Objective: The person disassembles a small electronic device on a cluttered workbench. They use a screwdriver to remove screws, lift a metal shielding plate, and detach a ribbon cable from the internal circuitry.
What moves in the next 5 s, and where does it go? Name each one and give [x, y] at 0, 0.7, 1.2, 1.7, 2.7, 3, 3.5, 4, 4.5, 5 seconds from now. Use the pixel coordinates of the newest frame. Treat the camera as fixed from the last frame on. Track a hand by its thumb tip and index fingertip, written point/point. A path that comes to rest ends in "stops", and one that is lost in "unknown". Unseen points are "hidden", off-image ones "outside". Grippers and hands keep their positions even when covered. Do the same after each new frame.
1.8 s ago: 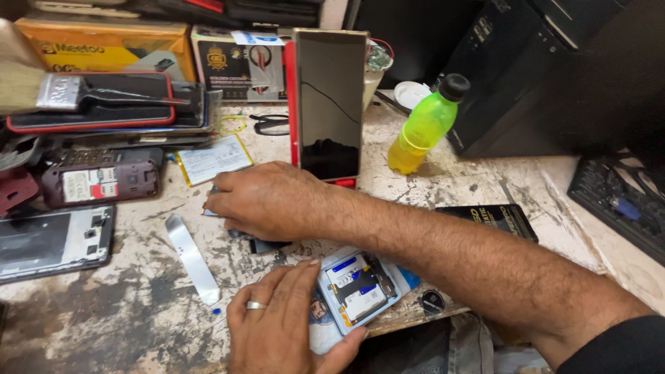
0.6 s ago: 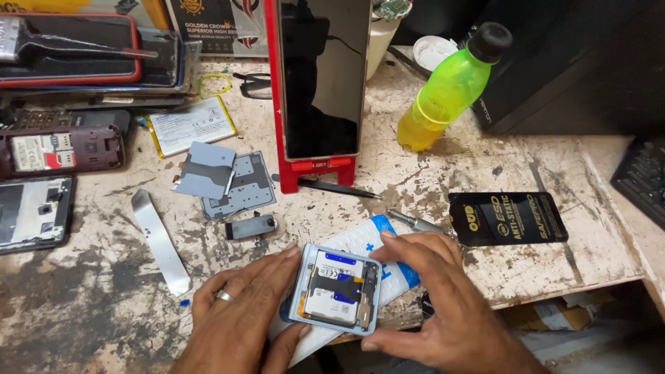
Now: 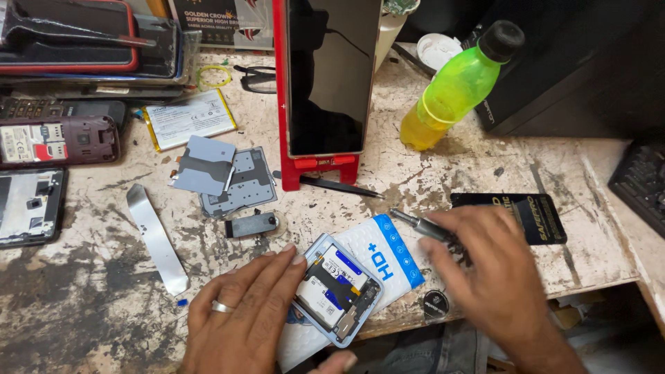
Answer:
opened light-blue flip phone: [334, 289] [328, 289] [327, 291] [325, 291] [326, 291] [326, 293] [321, 296] [321, 292] [325, 287] [326, 288]
silver precision screwdriver: [428, 228] [432, 268] [407, 281] [406, 291] [409, 279] [405, 288] [408, 299] [425, 292] [420, 292] [421, 295]
left hand: [342, 353]/[293, 264] [319, 351]/[292, 257] [321, 350]/[290, 258] [319, 350]/[289, 259] [320, 351]/[290, 260] [318, 352]/[289, 260] [341, 332]/[331, 287] [339, 314]/[335, 283] [344, 311]/[342, 279] [351, 316]/[341, 280]
right hand: [416, 250]/[426, 221] [424, 283]/[463, 218] [394, 298]/[440, 248] [404, 305]/[413, 282] [397, 304]/[395, 255] [397, 304]/[392, 269] [410, 320]/[394, 294] [417, 309]/[408, 286] [413, 312]/[402, 290] [415, 312]/[405, 290]

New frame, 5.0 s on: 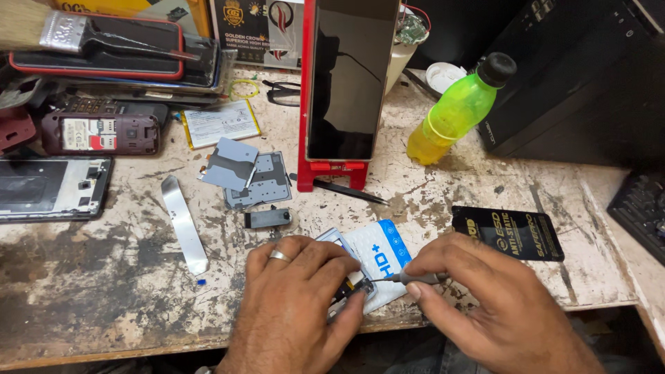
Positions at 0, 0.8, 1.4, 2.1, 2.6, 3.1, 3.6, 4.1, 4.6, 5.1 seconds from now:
opened light-blue flip phone: [338, 274] [332, 272] [328, 280] [328, 280] [328, 284] [329, 281] [327, 282] [328, 281] [323, 281] [331, 282]
silver precision screwdriver: [422, 278] [422, 279] [460, 225] [448, 256] [448, 236] stops
small black speaker module: [348, 303] [348, 303] [348, 303] [348, 303] [348, 303] [345, 306] [345, 307] [346, 306] [332, 316] hidden
left hand: [359, 298]/[352, 267] [362, 294]/[355, 279] [258, 189]/[260, 183] [250, 194]/[243, 186] [345, 334]/[294, 254] [341, 332]/[292, 253] [339, 332]/[290, 251] [339, 330]/[291, 248] [338, 326]/[289, 247] [342, 333]/[289, 248]
right hand: [417, 297]/[409, 278] [417, 300]/[410, 277] [454, 230]/[465, 224] [417, 270]/[417, 256] [362, 318]/[357, 294] [360, 316]/[354, 295] [357, 317]/[349, 296] [350, 323]/[353, 297] [341, 318]/[345, 296] [372, 278]/[364, 271]

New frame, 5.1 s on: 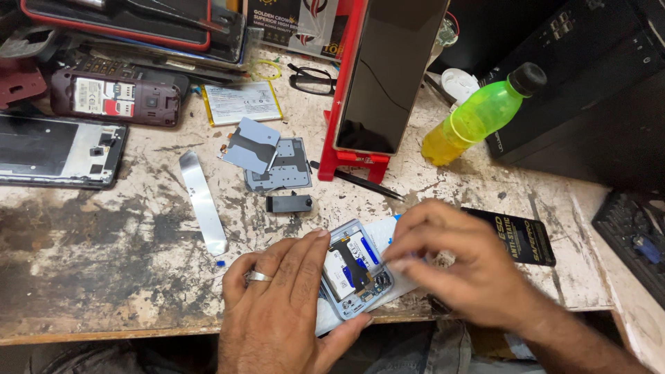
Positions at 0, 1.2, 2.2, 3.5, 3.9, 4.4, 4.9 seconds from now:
small black speaker module: hidden [400, 281] [405, 292] [399, 250] stops
left hand: [362, 320]/[315, 233] [407, 291]/[395, 275] [396, 315]/[382, 287] [345, 325]/[311, 242] [346, 326]/[305, 237] [346, 324]/[312, 244] [349, 320]/[312, 251]
right hand: [397, 268]/[388, 261] [417, 293]/[411, 285] [424, 306]/[439, 292] [395, 305]/[372, 290] [398, 290]/[391, 274] [417, 299]/[412, 272] [411, 310]/[406, 284]

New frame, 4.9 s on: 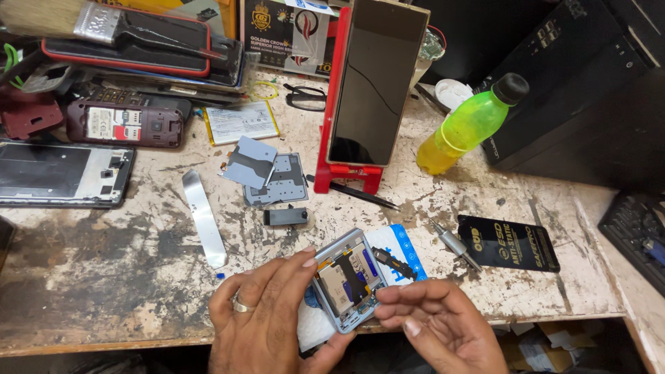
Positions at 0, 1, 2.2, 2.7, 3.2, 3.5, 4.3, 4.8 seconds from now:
left hand: [345, 332]/[304, 264] [348, 332]/[297, 251] [346, 334]/[294, 252] [345, 332]/[296, 251] [345, 334]/[298, 251] [347, 334]/[299, 251] [346, 331]/[298, 256] [353, 336]/[296, 258]
right hand: [409, 320]/[403, 295] [405, 337]/[402, 293] [434, 326]/[405, 276] [437, 323]/[412, 273] [422, 331]/[415, 279] [400, 336]/[399, 303] [389, 367]/[383, 312] [371, 313]/[372, 296]

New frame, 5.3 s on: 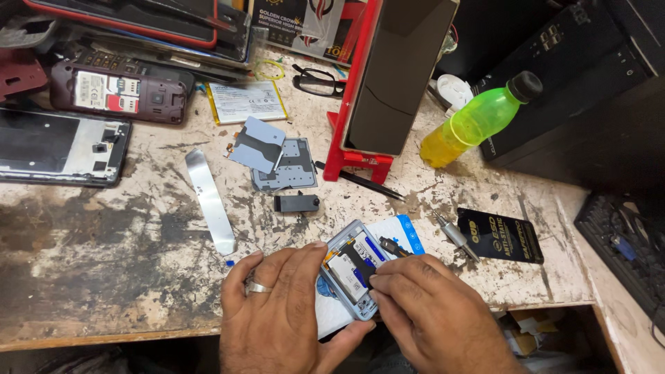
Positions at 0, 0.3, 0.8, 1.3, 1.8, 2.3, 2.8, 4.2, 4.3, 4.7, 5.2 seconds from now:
opened light-blue flip phone: [355, 269] [355, 270] [355, 270] [355, 270] [356, 270] [361, 273] [365, 280] [364, 287] stops
left hand: [364, 323]/[315, 247] [363, 322]/[315, 247] [363, 323]/[316, 247] [363, 324]/[317, 247] [364, 323]/[318, 248] [373, 334]/[318, 254] [374, 334]/[336, 266] [377, 320]/[342, 253] [375, 321]/[342, 254] [375, 323]/[341, 254] [364, 302]/[352, 276]
right hand: [378, 305]/[376, 285] [379, 305]/[377, 284] [380, 302]/[381, 284] [378, 299]/[379, 287] [386, 296]/[384, 281] [472, 355]/[439, 364] [427, 355]/[428, 369] [392, 339]/[404, 364] [424, 342]/[431, 365] [482, 292]/[463, 320] [493, 344]/[472, 354]

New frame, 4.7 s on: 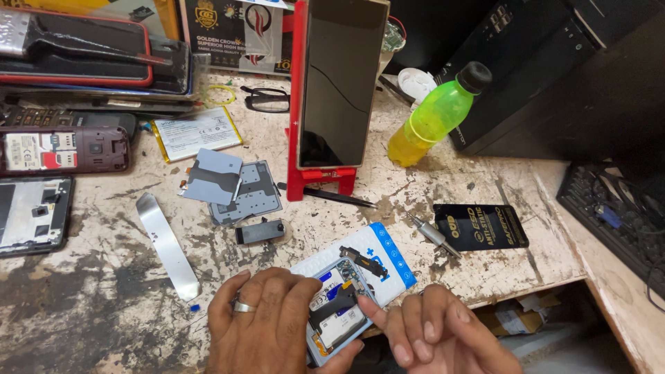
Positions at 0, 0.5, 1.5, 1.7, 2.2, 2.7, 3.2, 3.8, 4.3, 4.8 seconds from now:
opened light-blue flip phone: [336, 310] [339, 308] [346, 300] [349, 298] [345, 298] [344, 301] [350, 301] [349, 306] stops
left hand: [352, 346]/[307, 281] [338, 327]/[323, 301] [322, 326]/[318, 303] [322, 323]/[317, 303] [320, 324]/[314, 306] [320, 328]/[314, 306] [322, 325]/[317, 306] [322, 332]/[319, 306] [324, 332]/[318, 306] [307, 329]/[313, 289]
right hand: [452, 300]/[438, 331] [467, 356]/[450, 367] [386, 324]/[393, 285] [386, 326]/[392, 285] [374, 331]/[369, 295] [373, 333]/[374, 296] [370, 339]/[379, 268] [368, 346]/[380, 259] [365, 348]/[373, 262] [364, 346]/[372, 264]

